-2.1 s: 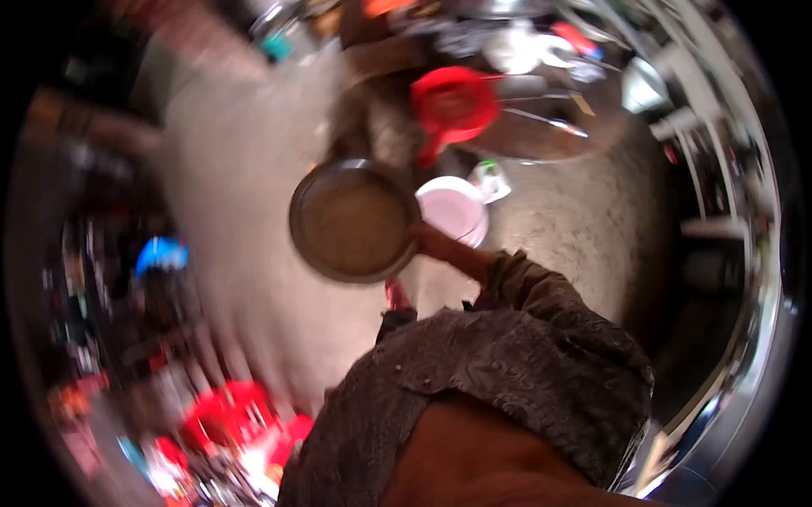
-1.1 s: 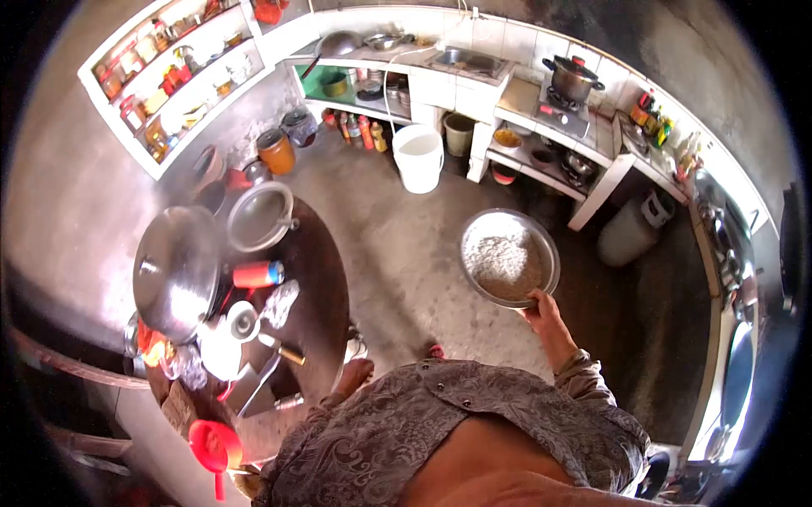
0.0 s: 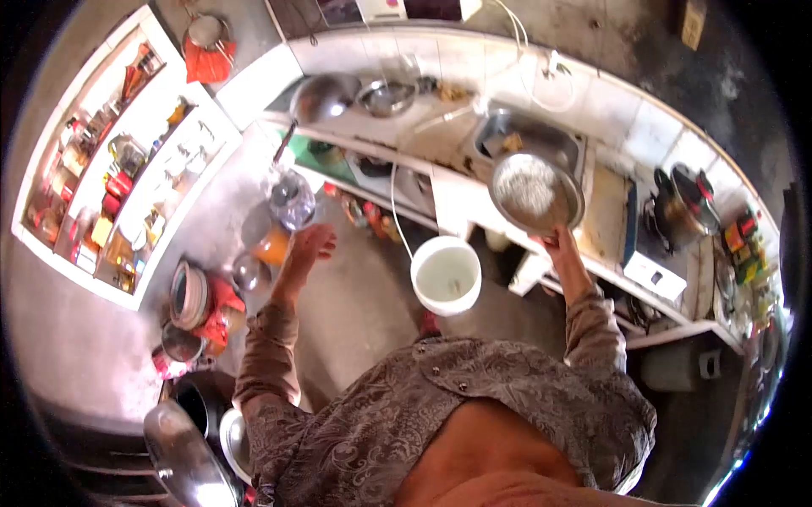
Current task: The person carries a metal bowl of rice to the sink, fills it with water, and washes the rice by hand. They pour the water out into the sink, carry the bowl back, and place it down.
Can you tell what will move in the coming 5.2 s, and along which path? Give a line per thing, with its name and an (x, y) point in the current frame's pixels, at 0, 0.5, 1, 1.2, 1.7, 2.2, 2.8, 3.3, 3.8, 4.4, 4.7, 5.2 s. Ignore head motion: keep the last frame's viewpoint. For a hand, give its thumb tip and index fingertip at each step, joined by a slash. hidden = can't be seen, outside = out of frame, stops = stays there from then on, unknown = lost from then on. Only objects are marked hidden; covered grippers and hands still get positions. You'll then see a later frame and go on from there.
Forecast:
metal bowl of rice: (535, 194) (526, 170) (531, 175) (531, 170) (528, 168) (527, 166) (529, 160) (530, 159) (531, 161) stops
faucet handle: (554, 58) (554, 58) (554, 58) (554, 58) (554, 58) (554, 58) (552, 72) (552, 74) stops
left hand: (326, 227)/(333, 228) (314, 9)/(313, 2) outside outside (368, 5)/outside (557, 49)/(561, 44) (570, 65)/(564, 65) stops
right hand: (555, 224)/(551, 227) (543, 198)/(548, 206) (546, 202)/(543, 203) (539, 199)/(536, 200) (531, 194)/(529, 197) (531, 191)/(529, 192) (529, 183)/(531, 186) stops

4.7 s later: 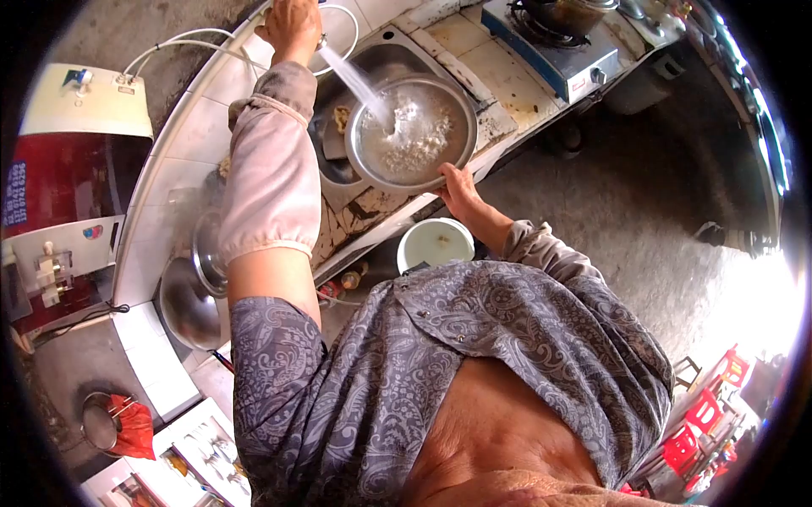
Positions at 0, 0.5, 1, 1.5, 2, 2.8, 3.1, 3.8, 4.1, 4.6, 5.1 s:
faucet handle: (306, 25) (306, 25) (305, 25) (303, 21) (299, 23) (290, 21) (290, 21) (292, 21) (299, 18) stops
left hand: outside/(315, 2) outside/(306, 1) outside/(304, 1) outside (316, 13)/(311, 4) (431, 147)/(428, 140) (409, 138)/(416, 131) (294, 14)/(302, 10) (376, 118)/(367, 113) (394, 117)/(402, 127) (400, 114)/(404, 124)

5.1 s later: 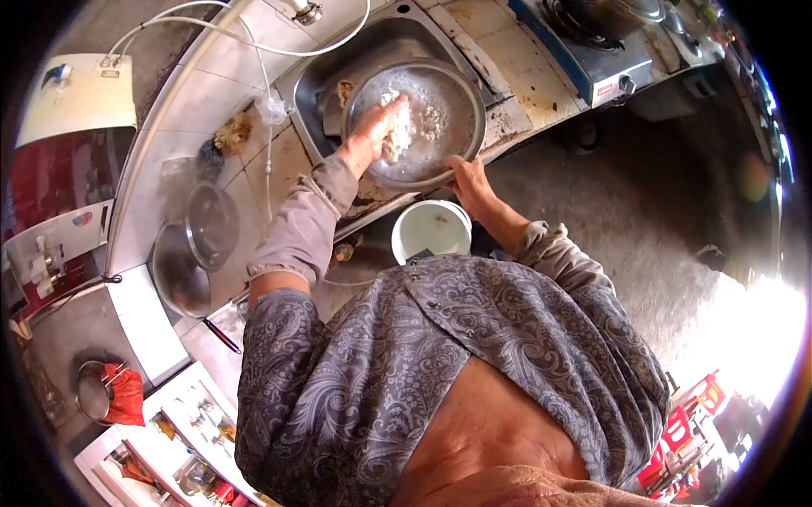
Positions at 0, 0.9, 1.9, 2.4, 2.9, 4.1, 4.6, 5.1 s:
left hand: (404, 102)/(408, 112) (421, 101)/(412, 95) (448, 146)/(457, 139) (433, 126)/(439, 122) (384, 118)/(392, 105) (386, 85)/(396, 95) (381, 116)/(377, 132) (420, 118)/(427, 116)

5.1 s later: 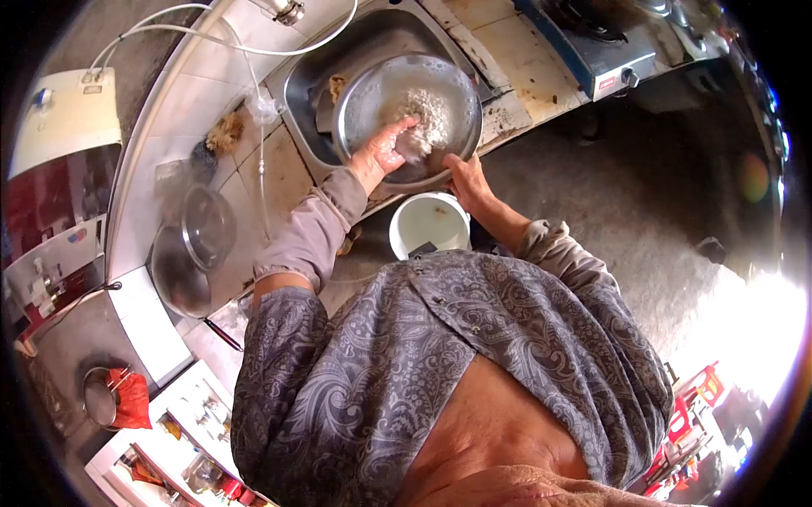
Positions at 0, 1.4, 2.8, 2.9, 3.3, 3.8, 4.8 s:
left hand: (414, 117)/(421, 114) (429, 140)/(431, 133) (425, 109)/(426, 106) (410, 104)/(412, 98) (373, 108)/(379, 99) (403, 103)/(407, 97) (380, 118)/(386, 120)

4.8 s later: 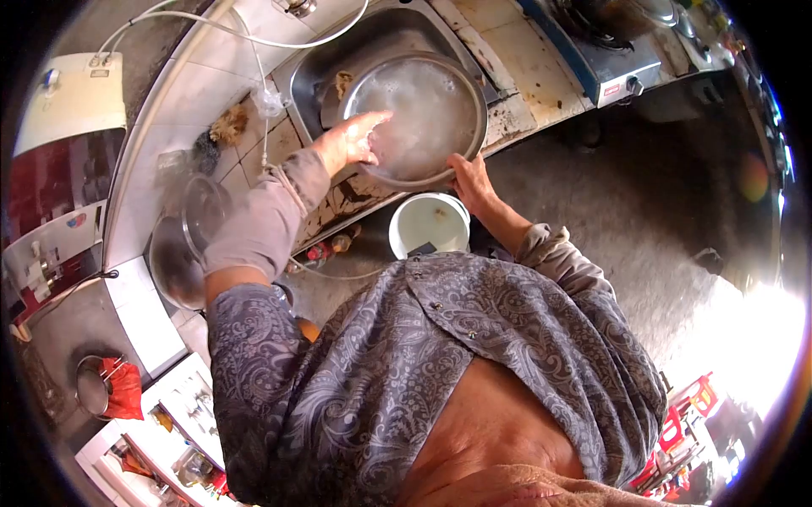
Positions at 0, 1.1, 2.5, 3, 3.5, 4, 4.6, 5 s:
left hand: (386, 115)/(392, 118) (436, 141)/(447, 135) (424, 126)/(431, 89) (422, 108)/(420, 97) (386, 117)/(384, 96) (414, 97)/(419, 93) (374, 97)/(364, 119) (393, 107)/(397, 125)

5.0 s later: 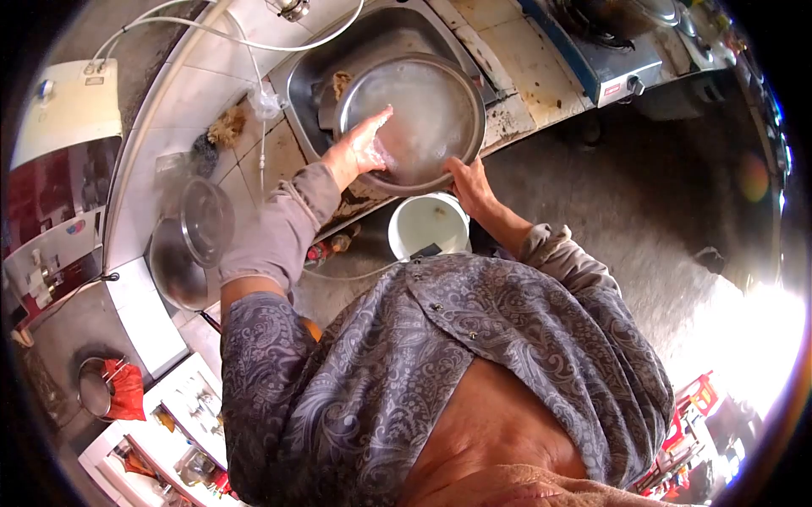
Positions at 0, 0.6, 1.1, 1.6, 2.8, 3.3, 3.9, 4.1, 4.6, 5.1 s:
left hand: (390, 109)/(394, 126) (405, 98)/(407, 105) (433, 151)/(446, 145) (441, 138)/(434, 134) (429, 125)/(441, 107) (380, 103)/(385, 109) (407, 100)/(412, 102) (409, 99)/(414, 97) (379, 88)/(384, 99) (394, 120)/(401, 130)

